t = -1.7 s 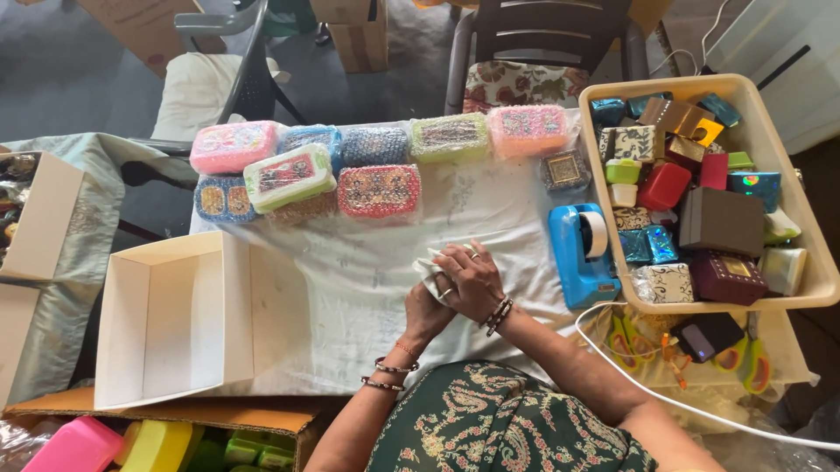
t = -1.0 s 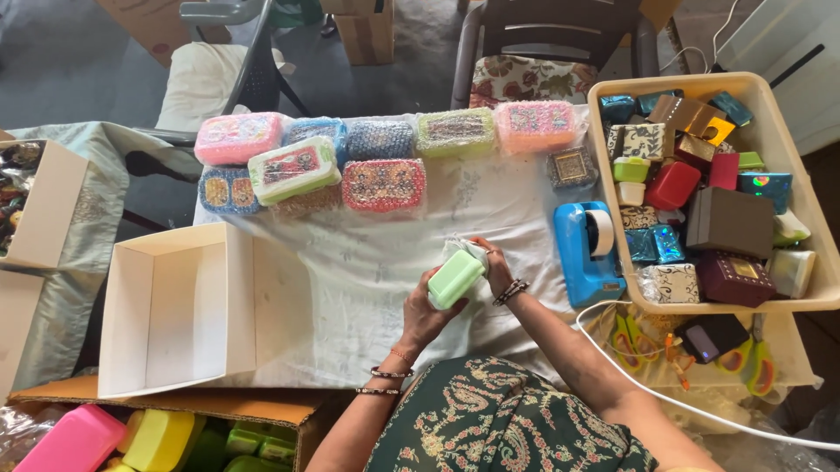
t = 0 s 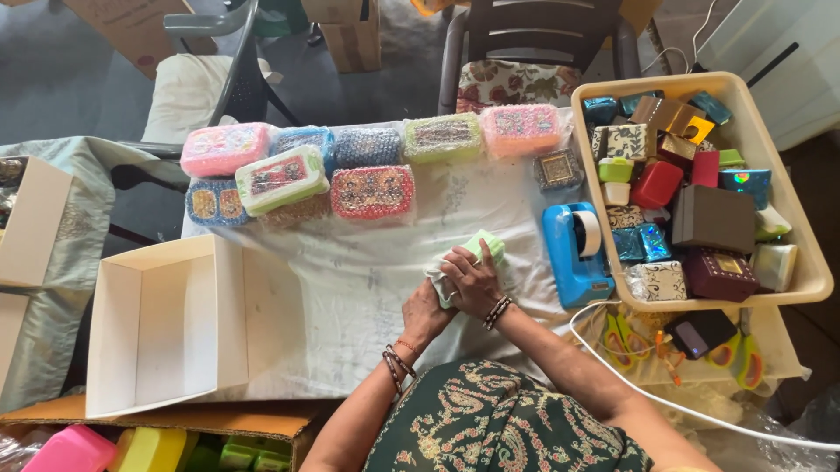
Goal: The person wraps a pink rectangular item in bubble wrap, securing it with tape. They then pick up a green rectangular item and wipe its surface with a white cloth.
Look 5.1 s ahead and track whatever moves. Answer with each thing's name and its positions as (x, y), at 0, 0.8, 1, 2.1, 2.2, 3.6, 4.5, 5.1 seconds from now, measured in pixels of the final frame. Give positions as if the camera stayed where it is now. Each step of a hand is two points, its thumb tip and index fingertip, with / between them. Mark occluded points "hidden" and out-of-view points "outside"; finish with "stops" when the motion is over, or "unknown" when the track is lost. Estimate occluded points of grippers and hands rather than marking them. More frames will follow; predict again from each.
light green plastic box: (469, 266) (467, 274) (463, 274) (448, 284) (448, 284) (470, 275) (469, 271) (466, 269)
white wiping cloth: (444, 282) (451, 265) (464, 261) (438, 268) (439, 266) (464, 262) (466, 257) (486, 231)
left hand: (461, 302)/(439, 283) (462, 305)/(438, 282) (463, 307)/(439, 283) (467, 298)/(442, 279) (467, 300)/(439, 275) (472, 297)/(450, 271) (469, 297)/(448, 268) (459, 300)/(440, 271)
right hand: (448, 275)/(444, 265) (456, 268)/(454, 258) (460, 260)/(459, 251) (445, 267)/(441, 258) (448, 261)/(445, 254) (465, 257)/(470, 253) (463, 255)/(464, 244) (498, 228)/(484, 224)

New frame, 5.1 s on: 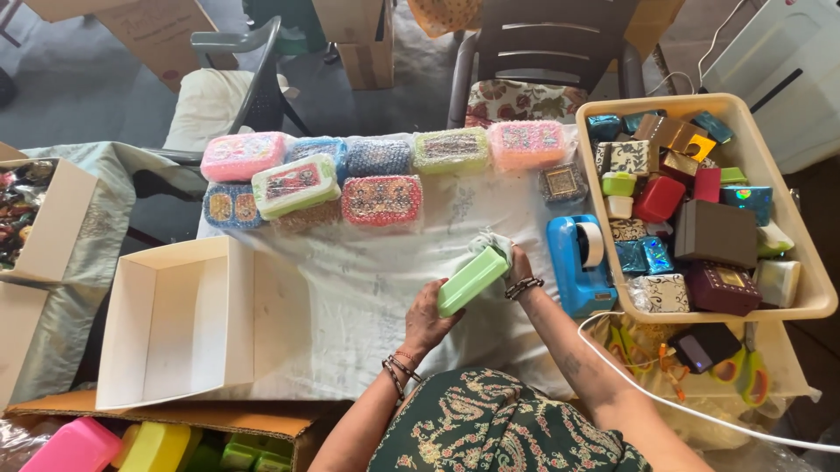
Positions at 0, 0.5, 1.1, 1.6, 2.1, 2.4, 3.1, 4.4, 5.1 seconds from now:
light green plastic box: (471, 281) (458, 290) (459, 315) (458, 294) (466, 301) (464, 302) (459, 293) (455, 297) (451, 293)
white wiping cloth: (492, 244) (448, 266) (466, 283) (470, 268) (450, 295) (478, 262) (475, 256) (450, 264) (461, 262)
left hand: (463, 311)/(445, 281) (480, 305)/(452, 273) (467, 338)/(446, 298) (462, 315)/(440, 284) (470, 329)/(439, 280) (454, 324)/(445, 294) (454, 320)/(443, 289) (465, 315)/(439, 290) (462, 320)/(439, 283)
right hand: (504, 242)/(490, 237) (458, 262)/(460, 253) (471, 277)/(460, 275) (470, 253)/(469, 256) (452, 298)/(451, 288) (480, 263)/(481, 259) (480, 253)/(482, 248) (454, 267)/(458, 259) (466, 264)/(455, 257)

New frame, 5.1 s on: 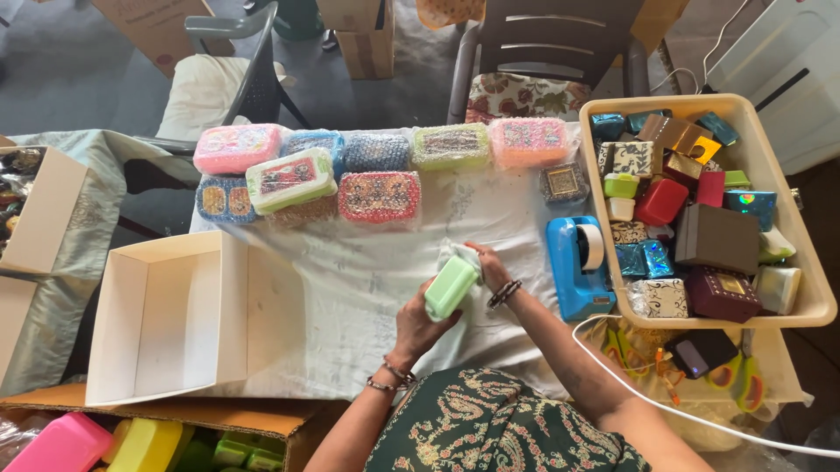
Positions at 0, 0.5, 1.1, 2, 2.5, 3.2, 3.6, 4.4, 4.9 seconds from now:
white wiping cloth: (461, 254) (471, 259) (462, 277) (464, 265) (486, 251) (459, 250) (461, 245) (477, 252) (449, 266)
left hand: (461, 314)/(439, 276) (448, 321)/(420, 280) (464, 315)/(442, 287) (467, 309)/(442, 285) (457, 316)/(434, 290) (481, 298)/(455, 269) (471, 301)/(448, 265) (460, 314)/(439, 277) (462, 316)/(440, 288)
right hand: (466, 257)/(454, 250) (476, 255)/(472, 255) (458, 275)/(461, 265) (462, 266)/(464, 255) (488, 252)/(478, 243) (461, 253)/(465, 243) (470, 244)/(463, 246) (483, 243)/(479, 252) (451, 271)/(452, 260)

